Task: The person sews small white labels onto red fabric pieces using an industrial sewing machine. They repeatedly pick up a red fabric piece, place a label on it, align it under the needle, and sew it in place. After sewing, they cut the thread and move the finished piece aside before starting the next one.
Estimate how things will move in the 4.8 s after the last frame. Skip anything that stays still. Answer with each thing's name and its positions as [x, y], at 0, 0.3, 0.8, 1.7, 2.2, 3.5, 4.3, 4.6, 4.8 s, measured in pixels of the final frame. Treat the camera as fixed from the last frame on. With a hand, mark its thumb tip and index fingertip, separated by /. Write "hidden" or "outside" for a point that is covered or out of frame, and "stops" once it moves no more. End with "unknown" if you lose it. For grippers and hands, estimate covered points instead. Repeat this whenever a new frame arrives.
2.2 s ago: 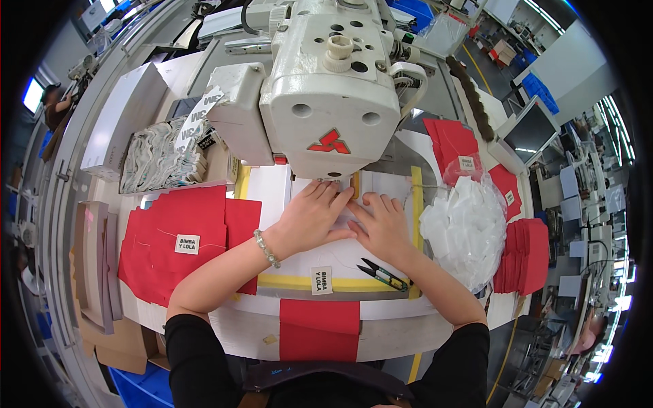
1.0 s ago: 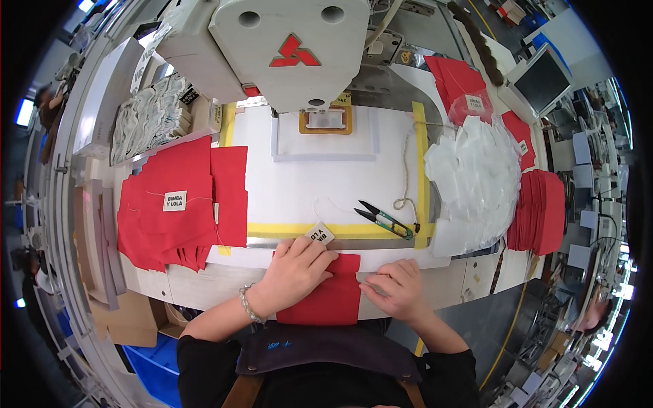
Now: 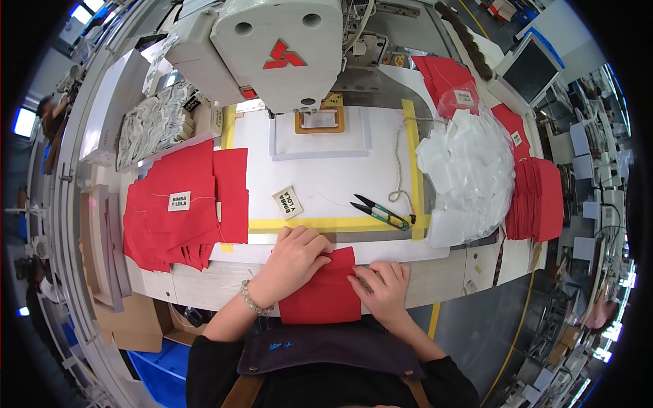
red fabric piece: [321, 289] [326, 291] [375, 249] [398, 149] [383, 149] [322, 137] stops
left hand: [325, 260]/[325, 253] [324, 266]/[323, 264] [374, 239]/[394, 229] [355, 182]/[364, 171] [329, 178]/[338, 167] [289, 169]/[283, 152] [285, 169]/[280, 160] stops
right hand: [352, 278]/[357, 270] [355, 285]/[359, 275] [373, 267]/[357, 259] [415, 185]/[419, 148] [404, 189]/[417, 134] [362, 156]/[355, 142] [369, 159]/[365, 143] [368, 179]/[366, 156] [367, 178]/[367, 156]

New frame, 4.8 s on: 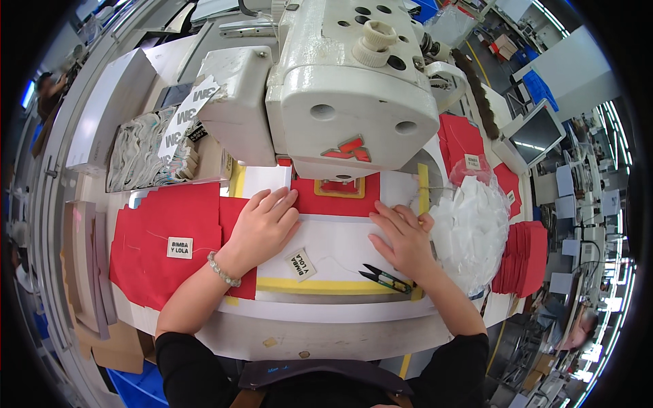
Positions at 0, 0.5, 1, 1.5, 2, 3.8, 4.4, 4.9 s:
white BIMBA Y LOLA label: [300, 264] [300, 264] [300, 264] [300, 264] [300, 264] [337, 195] [339, 184] [339, 184]
left hand: [294, 222]/[289, 214] [294, 222]/[288, 215] [289, 231]/[287, 215] [294, 236]/[298, 213] [292, 237]/[302, 212] [310, 223]/[323, 202] [324, 232]/[329, 193] [333, 235]/[333, 189]
right hand: [373, 237]/[376, 217] [376, 237]/[376, 220] [381, 237]/[384, 217] [371, 237]/[370, 209] [374, 212]/[378, 182] [345, 192]/[345, 190] [349, 169]/[347, 170] [357, 182]/[354, 170]

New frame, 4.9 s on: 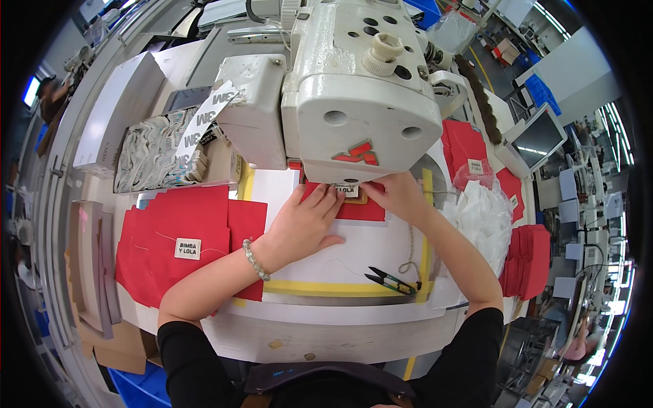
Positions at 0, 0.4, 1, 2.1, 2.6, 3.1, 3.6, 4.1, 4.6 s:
white BIMBA Y LOLA label: [346, 189] [344, 188] [343, 188] [342, 188] [341, 190] [336, 183] [334, 180] [334, 182] [323, 187]
left hand: [339, 238]/[340, 194] [339, 239]/[339, 193] [333, 241]/[337, 197] [325, 218]/[314, 178] [329, 225]/[315, 177] [325, 211]/[310, 172] [326, 208]/[311, 172] [316, 214]/[302, 175] [300, 210]/[307, 194]
right hand: [363, 187]/[360, 175] [374, 214]/[362, 197] [362, 216]/[354, 195] [359, 218]/[344, 195] [359, 217]/[344, 197] [356, 206]/[343, 184] [358, 201]/[348, 183] [359, 210]/[346, 197] [350, 221]/[338, 206]

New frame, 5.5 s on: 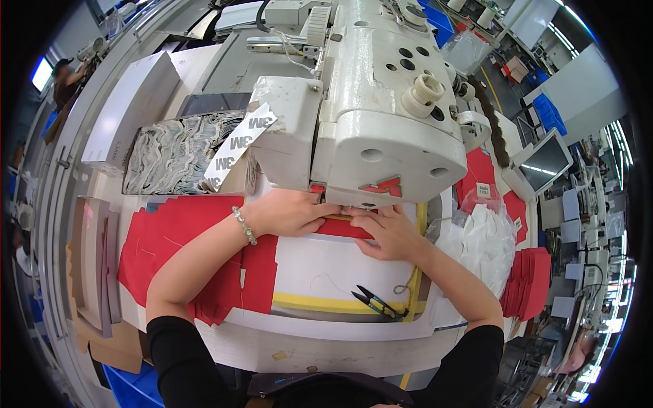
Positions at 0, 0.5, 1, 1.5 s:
right hand: [359, 240]/[355, 223] [359, 239]/[355, 225] [354, 238]/[353, 226] [360, 225]/[359, 215]

